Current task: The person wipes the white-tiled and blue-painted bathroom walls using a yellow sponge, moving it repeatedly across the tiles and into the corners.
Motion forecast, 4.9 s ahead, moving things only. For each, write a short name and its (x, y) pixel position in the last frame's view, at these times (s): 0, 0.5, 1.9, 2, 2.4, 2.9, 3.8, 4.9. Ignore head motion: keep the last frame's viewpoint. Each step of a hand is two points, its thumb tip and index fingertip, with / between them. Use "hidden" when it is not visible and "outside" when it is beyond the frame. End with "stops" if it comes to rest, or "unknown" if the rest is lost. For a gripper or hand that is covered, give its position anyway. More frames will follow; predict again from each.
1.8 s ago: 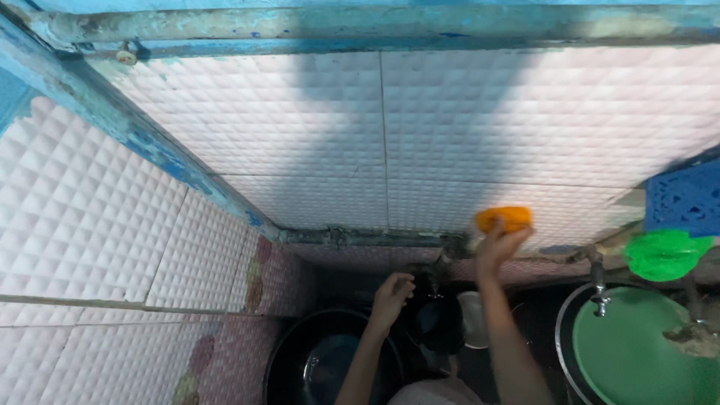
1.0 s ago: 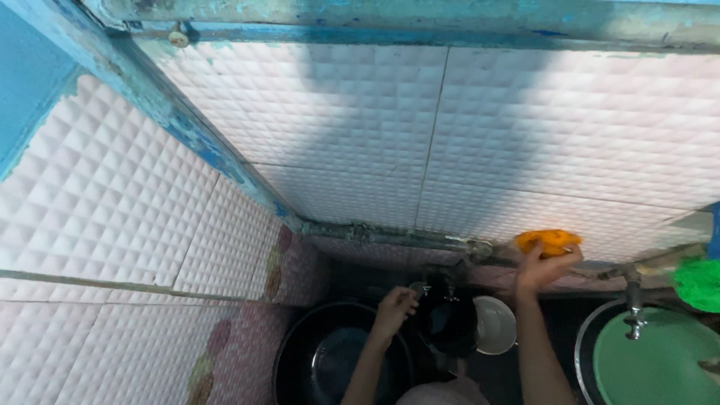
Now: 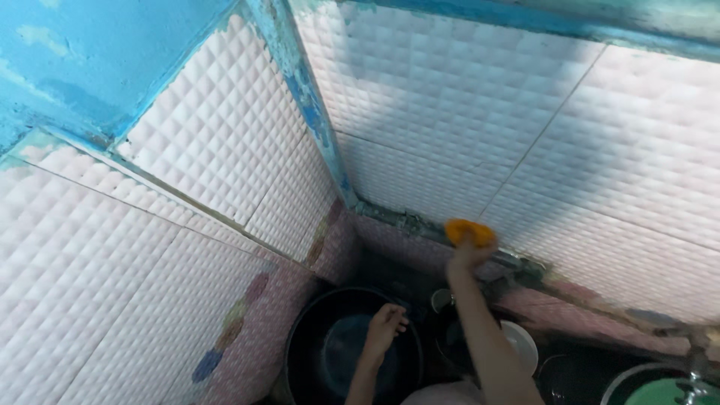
yellow-orange scrubbing sponge: (469, 233) (440, 214) (671, 139) (629, 96) (350, 151) (356, 123) (346, 207) (224, 174)
left hand: (400, 311)/(405, 310) (418, 313)/(423, 314) (425, 319)/(429, 320) (429, 315)/(431, 319) (418, 319)/(420, 323) (404, 317)/(407, 320) (347, 343)/(353, 341) (99, 160)/(6, 139)
right hand: (468, 225)/(494, 225) (440, 200)/(446, 191) (646, 158)/(699, 124) (589, 122)/(636, 83) (362, 172)/(347, 152) (361, 147)/(355, 123) (352, 217)/(340, 203) (221, 201)/(213, 179)

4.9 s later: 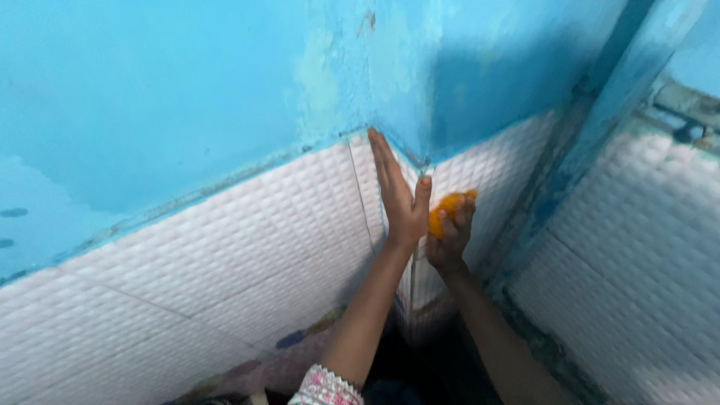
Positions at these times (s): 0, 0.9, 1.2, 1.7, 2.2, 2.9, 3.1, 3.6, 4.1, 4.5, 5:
yellow-orange scrubbing sponge: (451, 210) (451, 277) (463, 213) (473, 261) (451, 241) (430, 264) (433, 290) (379, 294) (405, 171) (401, 237) (413, 178)
left hand: (424, 175)/(375, 137) (432, 177)/(386, 134) (438, 173)/(393, 130) (441, 173)/(395, 130) (443, 173)/(397, 128) (433, 174)/(390, 137) (409, 191)/(380, 159) (375, 295)/(367, 277) (410, 174)/(389, 165) (404, 245)/(390, 224) (419, 198)/(401, 167)
right hand: (433, 227)/(444, 211) (462, 251)/(473, 249) (445, 219)/(474, 207) (488, 245)/(484, 232) (437, 248)/(462, 234) (430, 270)/(441, 249) (449, 280)/(434, 262) (387, 306)/(379, 286) (424, 126)/(411, 109) (447, 142)/(428, 136) (448, 137)/(434, 133)

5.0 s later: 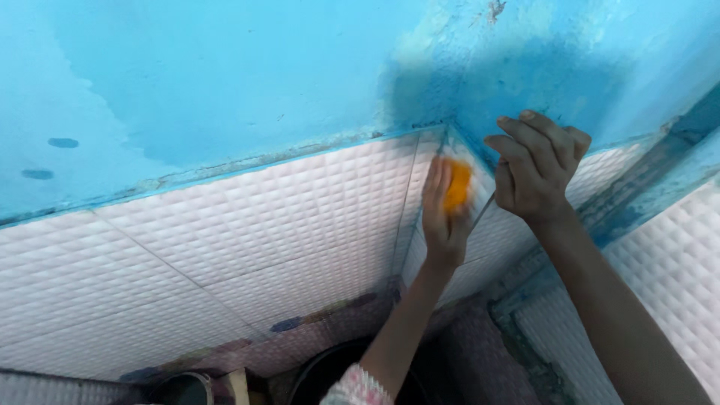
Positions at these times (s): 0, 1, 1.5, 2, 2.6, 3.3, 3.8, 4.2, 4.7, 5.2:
yellow-orange scrubbing sponge: (454, 186) (411, 262) (425, 234) (452, 174) (458, 159) (454, 221) (478, 212) (455, 183) (461, 179) (478, 199)
left hand: (458, 207)/(444, 172) (413, 262)/(413, 254) (432, 241)/(416, 219) (450, 194)/(439, 159) (453, 181)/(448, 150) (458, 232)/(445, 200) (477, 222)/(465, 186) (448, 181)/(447, 155) (449, 176)/(447, 149) (476, 197)/(463, 158)
right hand: (508, 149)/(492, 142) (505, 149)/(490, 149) (479, 190)/(483, 159) (476, 191)/(498, 163) (479, 193)/(497, 168) (504, 181)/(510, 165) (499, 183)/(507, 167) (502, 189)/(508, 170) (498, 185)/(508, 166) (498, 180)/(506, 167)

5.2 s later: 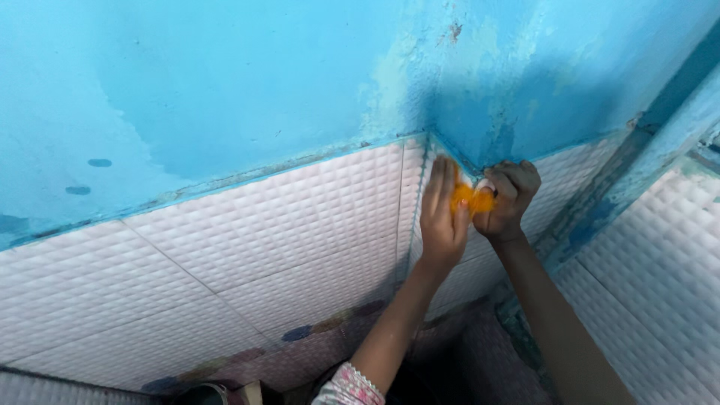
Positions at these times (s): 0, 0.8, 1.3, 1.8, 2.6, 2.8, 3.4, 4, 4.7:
yellow-orange scrubbing sponge: (465, 199) (444, 249) (451, 220) (453, 204) (457, 209) (453, 207) (452, 213) (445, 195) (256, 239)
left hand: (463, 198)/(450, 164) (449, 251)/(429, 223) (460, 223)/(438, 190) (462, 206)/(439, 170) (464, 205)/(440, 174) (460, 208)/(437, 179) (460, 211)/(436, 183) (451, 195)/(430, 166) (254, 237)/(226, 221)
right hand: (483, 182)/(489, 170) (489, 186)/(492, 172) (489, 186)/(490, 171) (490, 185)/(490, 168) (493, 181)/(493, 164) (494, 181)/(493, 163) (493, 182)/(494, 163) (490, 184)/(490, 164) (501, 186)/(499, 174)

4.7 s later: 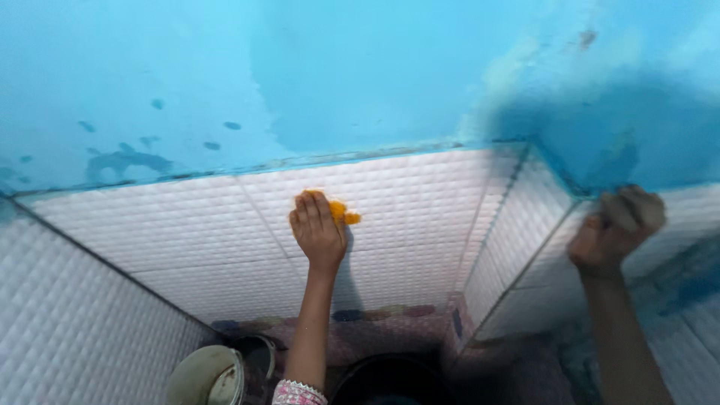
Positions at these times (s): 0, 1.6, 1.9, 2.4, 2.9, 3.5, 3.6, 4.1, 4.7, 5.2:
yellow-orange scrubbing sponge: (335, 210) (61, 207) (167, 201) (62, 203) (252, 191) (240, 190) (258, 191) (141, 185) (322, 173) (307, 176)
left hand: (334, 208)/(313, 189) (73, 205)/(17, 204) (182, 202)/(136, 191) (71, 199)/(11, 199) (281, 192)/(254, 163) (265, 191)/(228, 164) (286, 190)/(252, 161) (166, 180)/(105, 175) (346, 160)/(329, 134) (320, 173)/(305, 146)

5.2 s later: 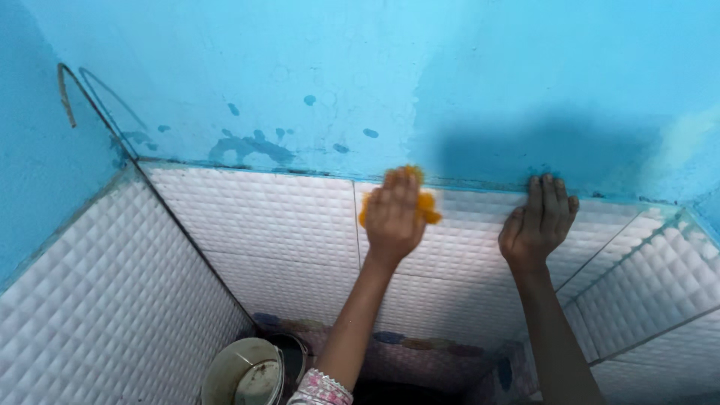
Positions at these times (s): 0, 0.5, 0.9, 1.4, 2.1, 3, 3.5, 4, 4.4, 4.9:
yellow-orange scrubbing sponge: (402, 204) (481, 211) (371, 197) (488, 209) (453, 261) (572, 208) (521, 212) (505, 224) (559, 277) (566, 273)
left hand: (415, 203)/(408, 175) (518, 215)/(511, 183) (379, 202)/(361, 174) (511, 213)/(512, 191) (444, 242)/(445, 232) (421, 205)/(404, 171) (418, 206)/(404, 173) stops
right hand: (525, 207)/(536, 179) (533, 211)/(557, 182) (533, 208)/(555, 181) (535, 210)/(555, 181) (454, 275)/(460, 240) (549, 219)/(593, 202) (506, 214)/(538, 200) (486, 231)/(517, 211) (554, 276)/(584, 276) (570, 269)/(589, 264)

